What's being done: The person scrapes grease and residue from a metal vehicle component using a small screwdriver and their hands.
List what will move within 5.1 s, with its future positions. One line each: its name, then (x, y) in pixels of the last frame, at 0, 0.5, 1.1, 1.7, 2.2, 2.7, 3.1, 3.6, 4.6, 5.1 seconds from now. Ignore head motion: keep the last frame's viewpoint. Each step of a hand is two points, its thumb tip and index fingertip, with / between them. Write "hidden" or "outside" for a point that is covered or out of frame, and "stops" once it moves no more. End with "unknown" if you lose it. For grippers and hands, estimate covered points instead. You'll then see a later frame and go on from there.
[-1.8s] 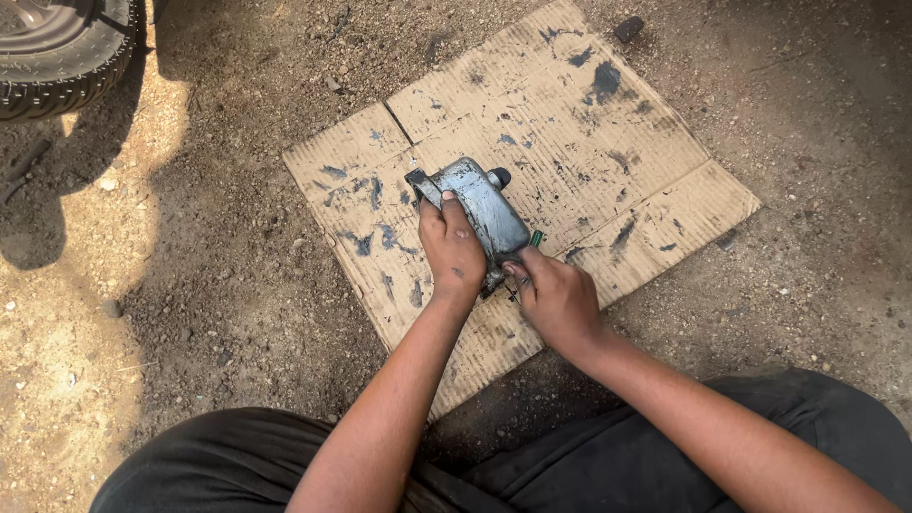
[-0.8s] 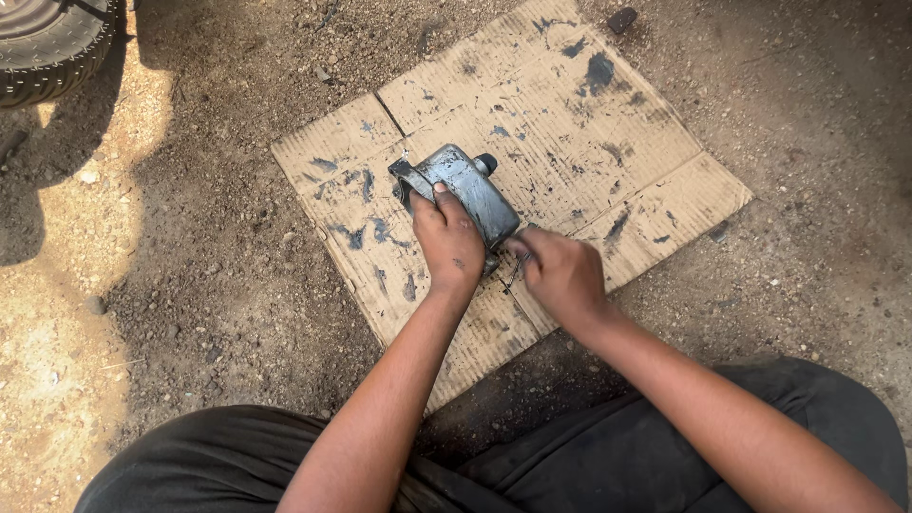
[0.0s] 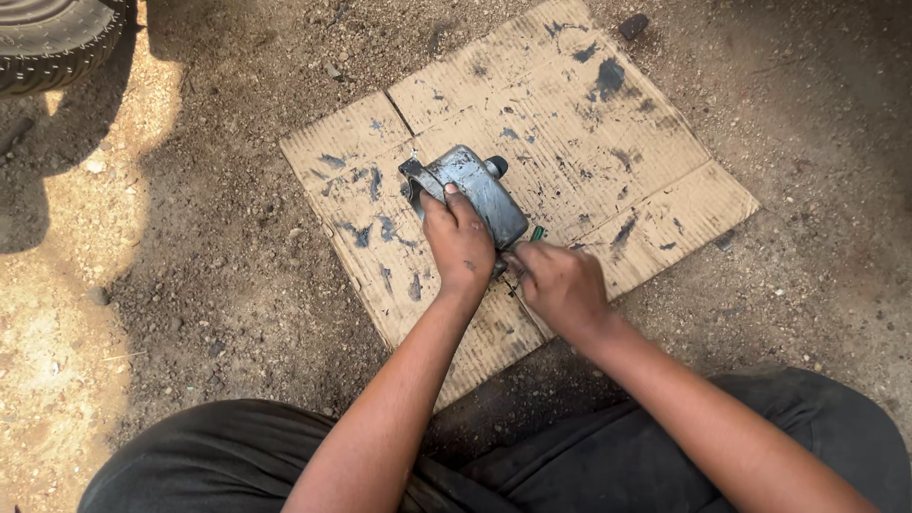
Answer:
small flat scraper tool: (509, 258) (507, 261) (521, 246) (538, 233) (516, 256) (517, 252) (517, 249) (511, 259) (507, 263) (507, 253)
right hand: (527, 252)/(516, 250) (528, 263)/(518, 255) (539, 254)/(530, 243) (542, 237)/(546, 239) (534, 259)/(526, 246) (546, 251)/(529, 246) (540, 243)/(526, 245) (536, 256)/(523, 246) (530, 272)/(516, 257) (521, 268)/(508, 259)

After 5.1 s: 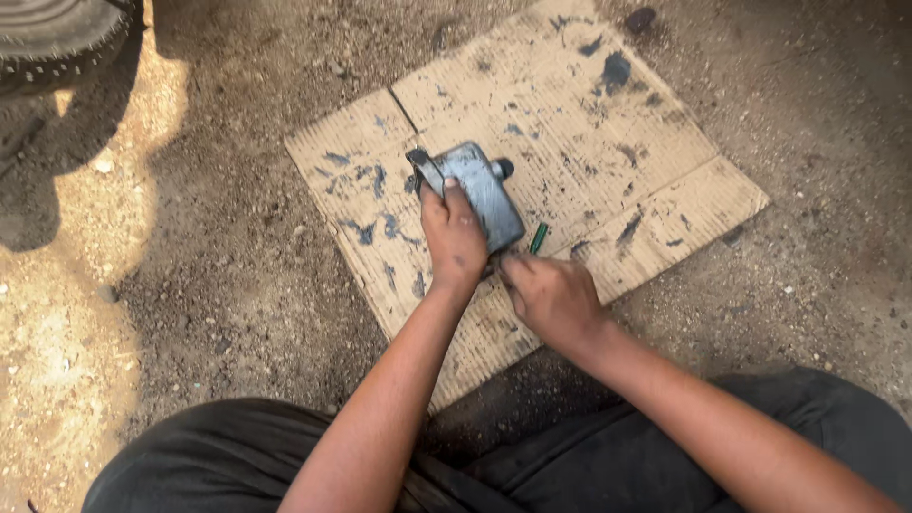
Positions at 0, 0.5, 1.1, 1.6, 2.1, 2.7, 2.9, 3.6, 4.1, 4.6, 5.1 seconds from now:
grey metal engine cover: (476, 202) (487, 229) (494, 224) (500, 227) (523, 218) (526, 230) (526, 230) (519, 218) (511, 211) (506, 252) (494, 242)
small flat scraper tool: (507, 253) (507, 243) (519, 224) (498, 289) (595, 189) (614, 169) (616, 172) (608, 218) (595, 238) (617, 174) (540, 251)
left hand: (448, 180)/(449, 179) (488, 189)/(495, 200) (511, 189)/(510, 217) (516, 200)/(508, 229) (576, 235)/(549, 201) (420, 145)/(525, 137) (402, 132)/(515, 122) (433, 192)/(442, 193) (457, 147)/(448, 139) (531, 199)/(514, 173) (518, 193)/(486, 181)
right hand: (520, 268)/(508, 259) (538, 249)/(527, 236) (536, 234)/(537, 231) (513, 280)/(512, 278) (596, 186)/(592, 205) (614, 177)/(606, 178) (623, 185)/(629, 165) (602, 192)/(590, 202) (596, 202)/(574, 205) (623, 180)/(617, 180) (555, 249)/(557, 246)

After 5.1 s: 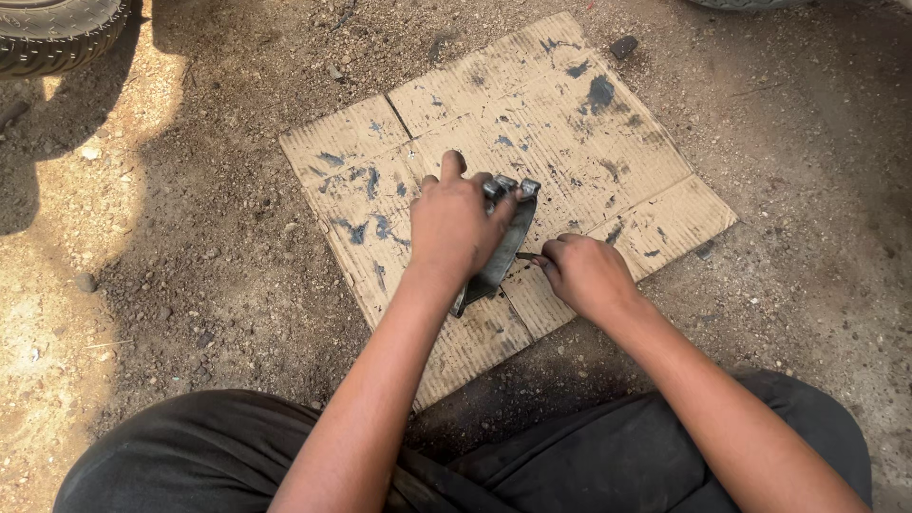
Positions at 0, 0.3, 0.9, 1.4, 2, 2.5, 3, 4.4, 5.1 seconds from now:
left hand: (518, 200)/(487, 188) (532, 222)/(502, 208) (536, 222)/(509, 208) (529, 220)/(505, 205) (535, 219)/(506, 203) (533, 219)/(506, 203) (526, 212)/(504, 194) (527, 215)/(500, 195) (530, 216)/(503, 203)
right hand: (547, 256)/(548, 254) (550, 248)/(552, 248) (524, 302)/(521, 302) (549, 264)/(548, 270) (518, 303)/(516, 309) (552, 258)/(550, 260) (530, 261)/(529, 269) (518, 263)/(522, 272) (514, 299)/(517, 305)

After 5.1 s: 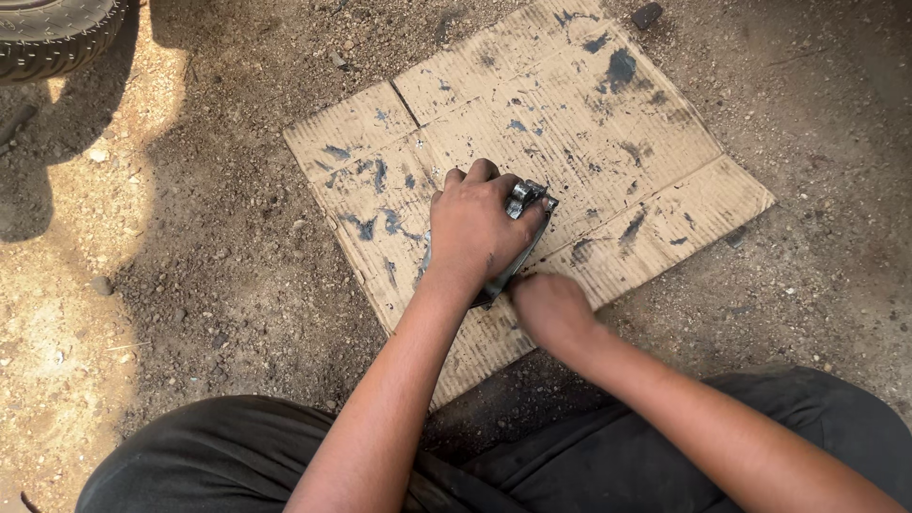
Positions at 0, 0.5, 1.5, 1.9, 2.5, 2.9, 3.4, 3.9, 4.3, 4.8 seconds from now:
small flat scraper tool: hidden hidden (598, 248) (576, 239) (564, 231) (562, 225) (562, 237) (611, 258) (621, 238) (538, 259)
left hand: (539, 210)/(510, 196) (540, 207)/(508, 195) (527, 198)/(499, 184) (527, 199)/(497, 182) (530, 202)/(502, 186) (529, 201)/(501, 182) (529, 202)/(499, 184) stops
right hand: (526, 293)/(530, 299) (530, 299)/(532, 301) (587, 229)/(581, 246) (569, 232)/(577, 256) (549, 229)/(571, 261) (559, 230)/(567, 255) (551, 240)/(567, 272) (596, 282)/(643, 281) (631, 254)/(647, 253) (554, 270)/(557, 264)

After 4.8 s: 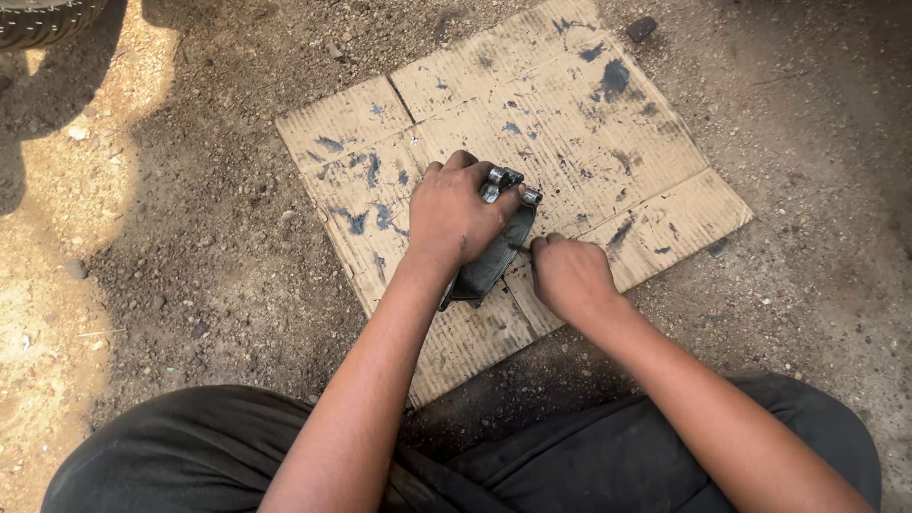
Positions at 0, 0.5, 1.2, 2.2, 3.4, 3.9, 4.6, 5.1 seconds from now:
grey metal engine cover: (492, 238) (491, 244) (486, 248) (481, 250) (479, 249) (483, 249) (474, 244) (482, 239)
left hand: (516, 195)/(489, 176) (529, 215)/(505, 191) (530, 216)/(504, 198) (530, 221)/(499, 201) (531, 211)/(500, 194) (531, 216)/(499, 202) (533, 213)/(508, 200) (539, 215)/(510, 205)
right hand: (542, 261)/(545, 255) (543, 252)/(547, 255) (533, 272)/(547, 276) (528, 255)/(529, 265) (517, 285)/(524, 290) (515, 299)/(519, 288) (504, 313)/(503, 313) (522, 287)/(527, 293)

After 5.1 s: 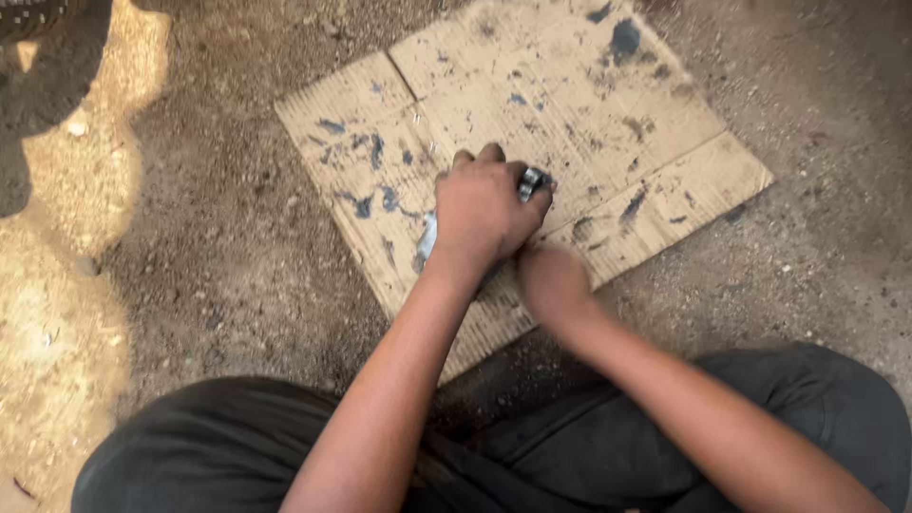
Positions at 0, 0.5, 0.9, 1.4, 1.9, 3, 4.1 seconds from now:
right hand: (532, 273)/(538, 278) (538, 258)/(545, 268) (545, 254)/(548, 260) (512, 288)/(518, 290) (541, 250)/(549, 254) (555, 232)/(561, 237) (498, 281)/(516, 295)

